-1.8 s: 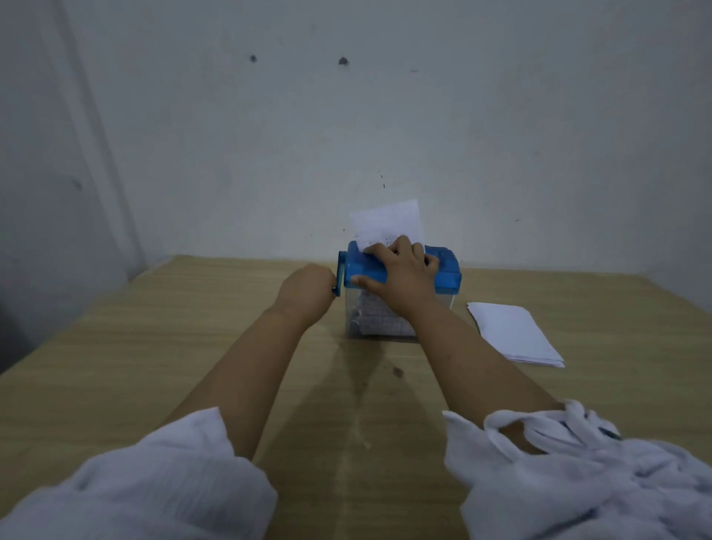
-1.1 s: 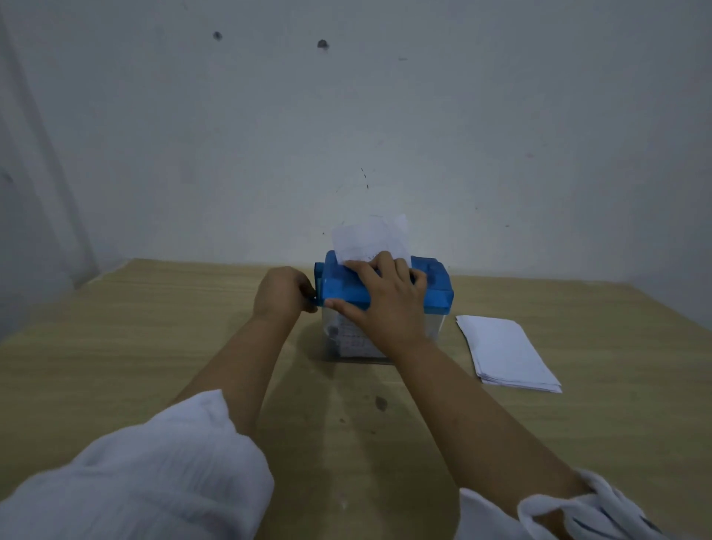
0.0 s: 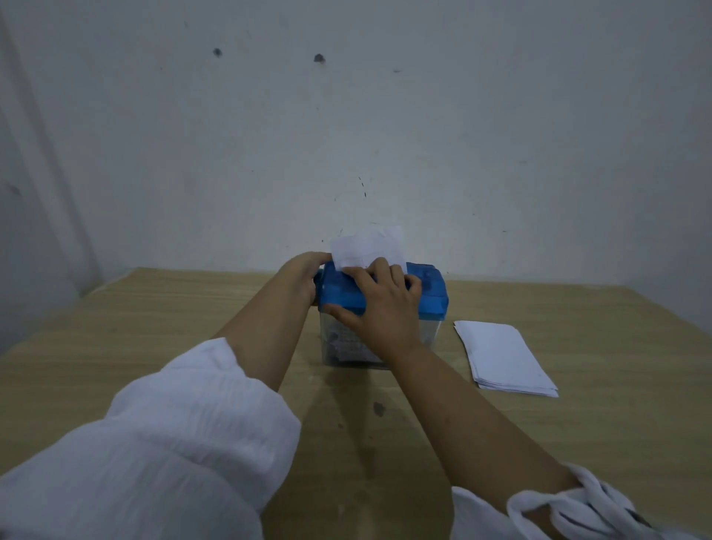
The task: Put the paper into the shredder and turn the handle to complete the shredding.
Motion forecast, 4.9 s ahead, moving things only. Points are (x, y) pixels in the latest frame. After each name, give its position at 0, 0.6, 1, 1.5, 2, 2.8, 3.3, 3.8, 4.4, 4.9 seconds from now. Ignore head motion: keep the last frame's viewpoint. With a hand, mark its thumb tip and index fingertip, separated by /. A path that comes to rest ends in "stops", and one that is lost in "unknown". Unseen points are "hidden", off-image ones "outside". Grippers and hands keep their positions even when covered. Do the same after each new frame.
left hand: (344, 262)/(341, 279) (336, 259)/(333, 249) (335, 253)/(329, 234) (297, 215)/(284, 204) (304, 227)/(305, 225) (304, 238)/(307, 229) (299, 245)/(303, 247) (302, 253)/(304, 255) (303, 272)/(309, 270) (299, 298)/(311, 283)

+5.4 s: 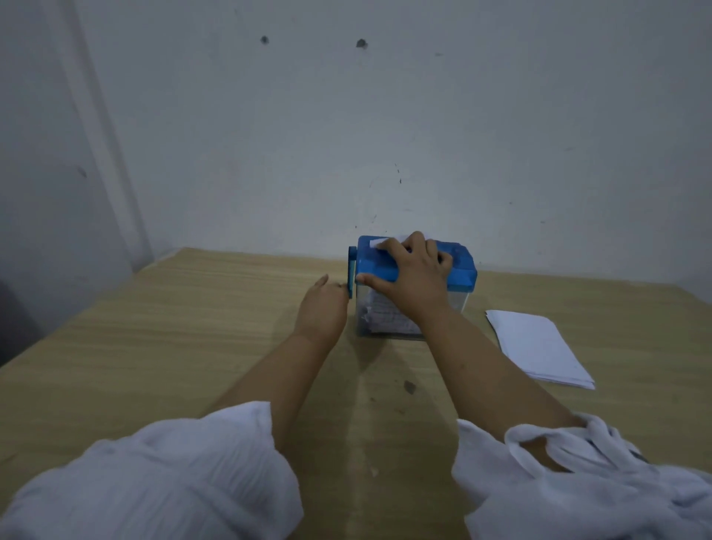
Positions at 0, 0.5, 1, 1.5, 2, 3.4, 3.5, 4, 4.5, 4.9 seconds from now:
left hand: (332, 292)/(345, 281) (345, 275)/(342, 269) (362, 224)/(357, 261) (375, 237)/(367, 248) (369, 237)/(363, 239) (353, 200)/(347, 202) (352, 199)/(344, 205) (344, 200)/(342, 217) (333, 290)/(336, 289) (351, 245)/(359, 223)
right hand: (357, 273)/(377, 245) (360, 270)/(379, 243) (386, 278)/(391, 241) (379, 275)/(391, 245) (376, 272)/(391, 245) (375, 263)/(386, 234) (375, 264)/(385, 234) (373, 265)/(383, 235) (374, 259)/(386, 231) (401, 267)/(411, 233)

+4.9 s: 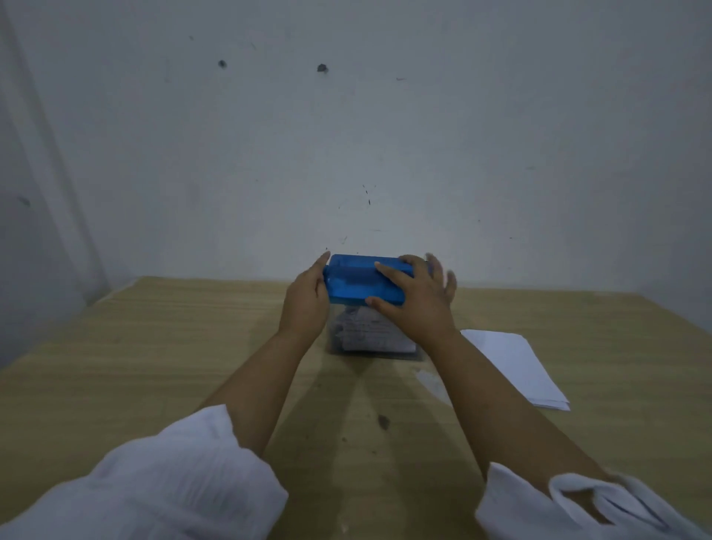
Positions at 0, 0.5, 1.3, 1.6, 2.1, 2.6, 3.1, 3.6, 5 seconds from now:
blue hand-crank paper shredder: (379, 303) (383, 322) stops
white paper sheet: (516, 365) (516, 365) (510, 364) (512, 362) (511, 357) (528, 315) (403, 257) (389, 242) (391, 285)
left hand: (317, 274)/(326, 250) (340, 291)/(325, 274) (510, 384)/(499, 351) (515, 395)/(506, 366) (518, 397)/(508, 367) (507, 333)/(489, 313) (372, 256)/(379, 249) (364, 257)/(368, 251) (366, 283)/(369, 268)
right hand: (369, 295)/(379, 259) (381, 310)/(388, 274) (526, 363)/(541, 355) (528, 364)/(547, 362) (552, 359)/(550, 361) (563, 323)/(565, 316) (429, 267)/(423, 258) (413, 267)/(409, 259) (417, 267)/(427, 244)

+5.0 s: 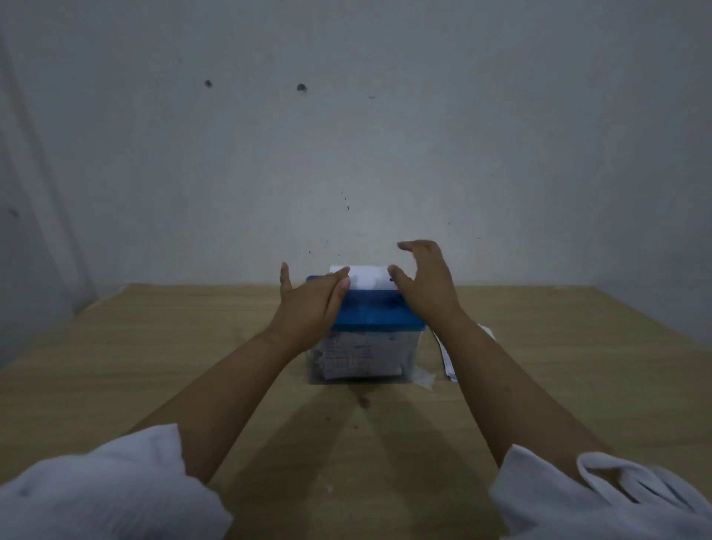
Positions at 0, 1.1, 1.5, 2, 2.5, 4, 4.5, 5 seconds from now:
blue hand-crank paper shredder: (364, 328) (359, 327) (361, 325) (362, 321) (364, 321) (366, 317) stops
white paper sheet: (366, 278) (361, 280) (362, 273) (360, 270) (362, 266) (354, 255) stops
left hand: (343, 277)/(347, 265) (329, 282)/(324, 291) (325, 280)/(325, 287) (320, 273)/(307, 255) (320, 267)/(288, 239) (296, 325)/(297, 316) (298, 306)/(295, 304) (329, 265)/(330, 283)
right hand: (389, 263)/(398, 242) (336, 327)/(348, 281) (336, 319)/(349, 281) (338, 315)/(350, 274) (340, 314)/(349, 271) (314, 310)/(333, 277) (319, 303)/(337, 273) (318, 304)/(335, 274)

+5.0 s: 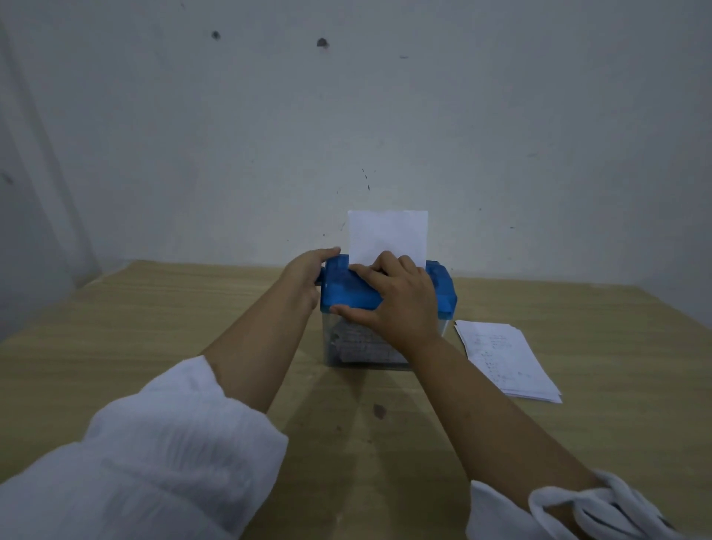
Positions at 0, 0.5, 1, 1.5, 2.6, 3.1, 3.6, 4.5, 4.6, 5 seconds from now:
left hand: (346, 252)/(346, 272) (337, 251)/(326, 232) (310, 244)/(323, 250) (312, 314)/(310, 323) (345, 252)/(348, 275) (336, 253)/(330, 244) (305, 220)/(316, 230) (309, 319)/(302, 312) (310, 318)/(304, 310) (313, 295)/(307, 285)

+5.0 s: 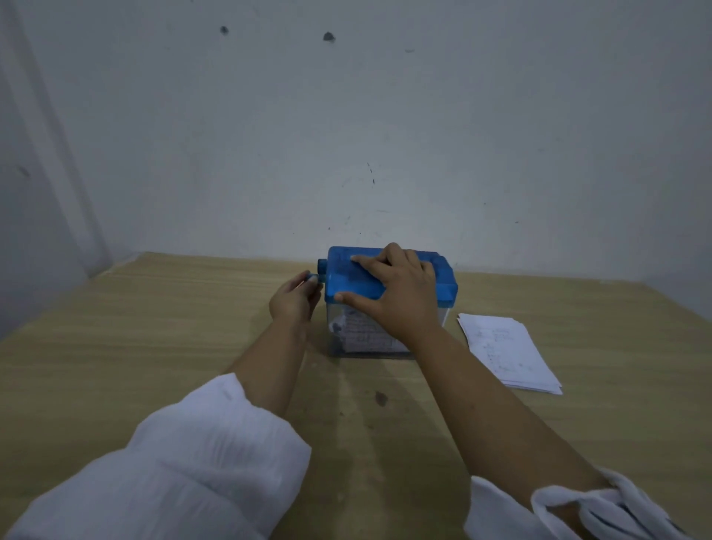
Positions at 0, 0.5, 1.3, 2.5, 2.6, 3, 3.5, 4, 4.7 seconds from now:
paper sheet with handwriting: (508, 352) (508, 352) (506, 346) (530, 322) (540, 303) (457, 238) (393, 208) (387, 229) (389, 234)
left hand: (318, 286)/(312, 277) (304, 284)/(294, 277) (507, 380)/(498, 349) (509, 370)/(503, 362) (514, 359)/(508, 352) (437, 248)/(416, 222) (366, 218)/(372, 207) (364, 235)/(369, 228) (359, 250)/(358, 241)
right hand: (337, 290)/(353, 252) (348, 286)/(358, 253) (514, 347)/(529, 341) (562, 334)/(553, 342) (569, 320)/(564, 325) (485, 255)/(486, 252) (421, 222)/(414, 214) (416, 243)/(411, 236) (418, 250)/(417, 243)

